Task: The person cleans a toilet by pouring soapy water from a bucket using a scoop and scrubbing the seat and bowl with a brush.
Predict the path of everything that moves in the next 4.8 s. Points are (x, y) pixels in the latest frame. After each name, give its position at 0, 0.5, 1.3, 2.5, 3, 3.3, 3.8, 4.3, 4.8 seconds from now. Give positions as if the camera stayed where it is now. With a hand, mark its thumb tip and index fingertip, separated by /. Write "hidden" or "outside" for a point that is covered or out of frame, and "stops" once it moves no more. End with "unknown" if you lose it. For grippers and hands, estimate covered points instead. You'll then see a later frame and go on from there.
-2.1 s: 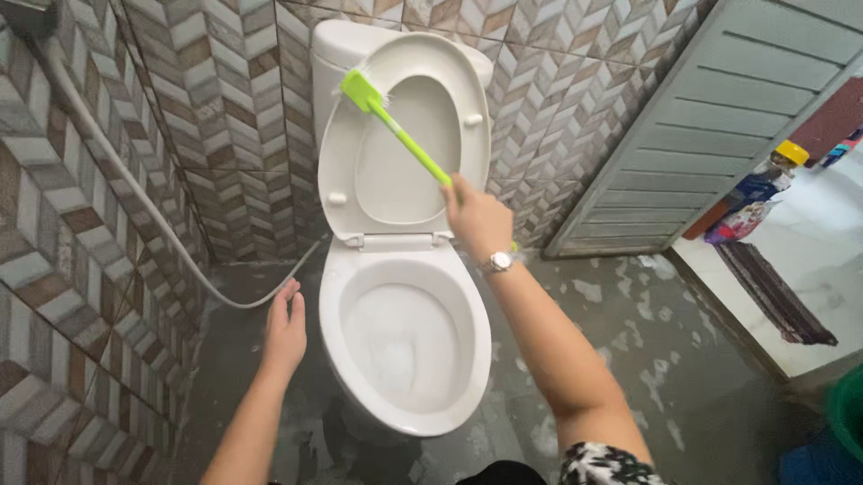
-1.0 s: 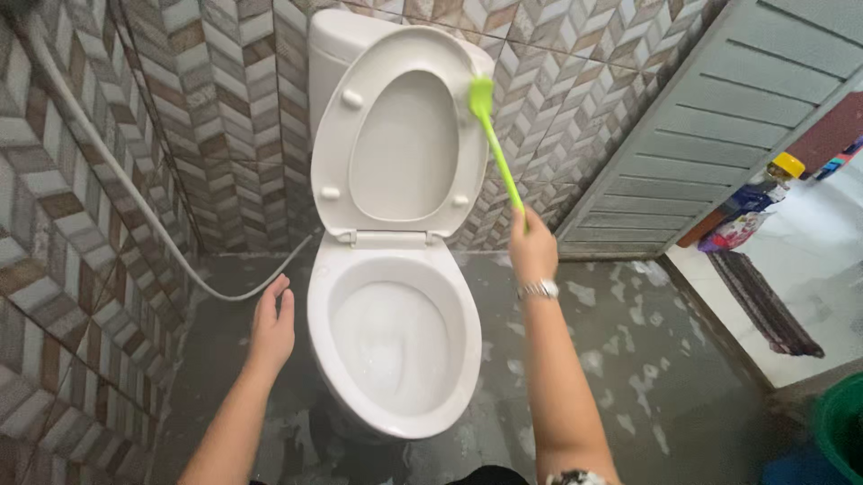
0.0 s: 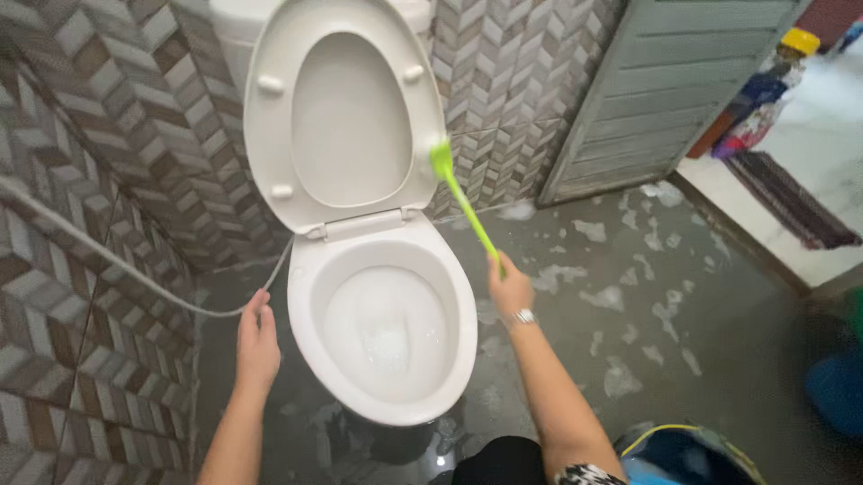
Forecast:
lime green toilet brush: (475, 222) (473, 231) (461, 266) (383, 261) (398, 259) (388, 241) (363, 196) (364, 183) (367, 151)
left hand: (266, 309)/(263, 293) (265, 305)/(259, 289) (273, 303)/(268, 288) (258, 321)/(253, 305) (251, 320)/(248, 305) stops
right hand: (491, 258)/(497, 252) (490, 265)/(495, 260) (485, 296)/(492, 285) (411, 276)/(418, 264) (423, 274)/(434, 265) (421, 263)/(424, 245) (396, 223)/(396, 206) (397, 212)/(403, 201) (403, 174)/(408, 158)

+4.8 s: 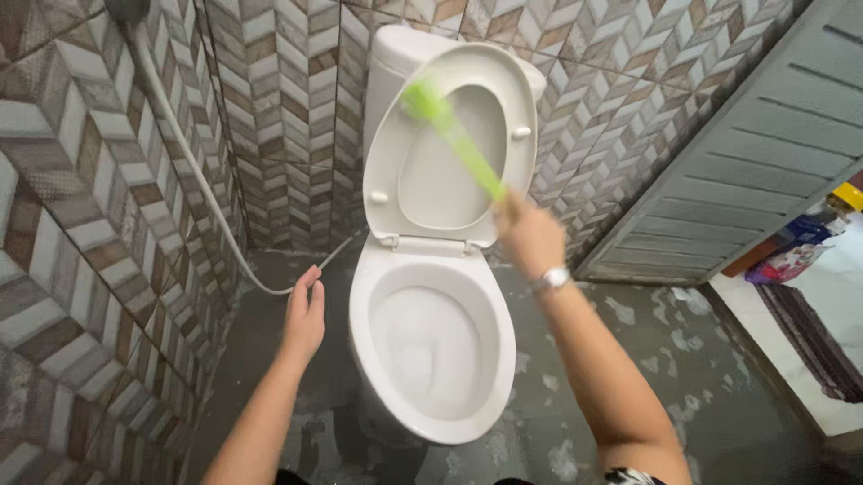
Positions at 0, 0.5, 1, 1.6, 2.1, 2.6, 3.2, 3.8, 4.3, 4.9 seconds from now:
lime green toilet brush: (476, 164) (518, 125) (545, 163) (542, 175) (526, 227) (526, 230) (526, 251) (505, 285) (477, 279) (476, 277)
right hand: (503, 194)/(510, 181) (528, 185)/(537, 182) (553, 209)/(559, 201) (548, 219)/(557, 211) (533, 262)/(543, 252) (528, 269)/(538, 260) (529, 293)/(534, 286) (528, 320)/(534, 306) (495, 299)/(500, 287) (485, 286)/(488, 280)

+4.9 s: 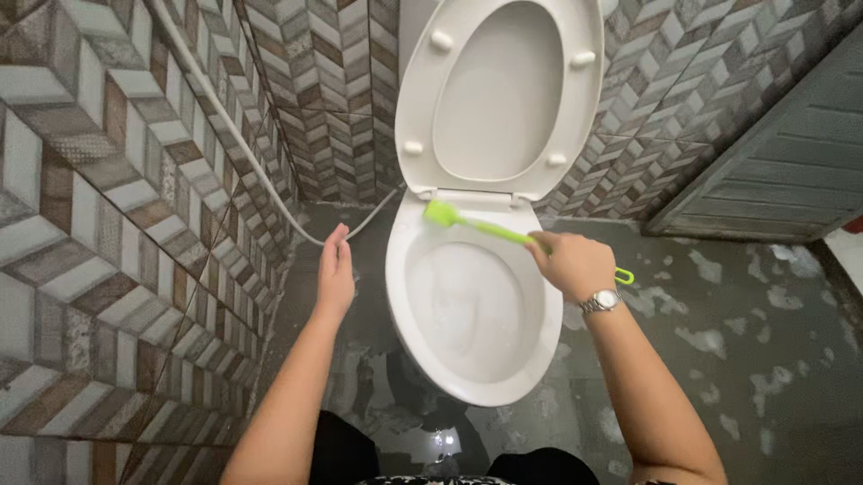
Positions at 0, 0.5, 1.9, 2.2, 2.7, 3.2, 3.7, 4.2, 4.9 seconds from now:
lime green toilet brush: (519, 238) (479, 220) (519, 235) (536, 241) (592, 257) (657, 303) (676, 377) (673, 410) (620, 282)
left hand: (344, 244)/(344, 228) (339, 243)/(340, 227) (345, 236)/(346, 219) (424, 254)/(415, 216) (492, 244)/(496, 190) (426, 264)/(400, 220) (411, 260)/(382, 223) (414, 266)/(386, 226) (416, 260)/(389, 222)
right hand: (528, 249)/(533, 241) (484, 222)/(495, 230) (532, 247)/(541, 243) (545, 256)/(555, 247) (608, 273)/(612, 270) (660, 306)/(665, 308) (686, 394)/(688, 394) (694, 428)/(701, 420) (635, 298)/(642, 301)

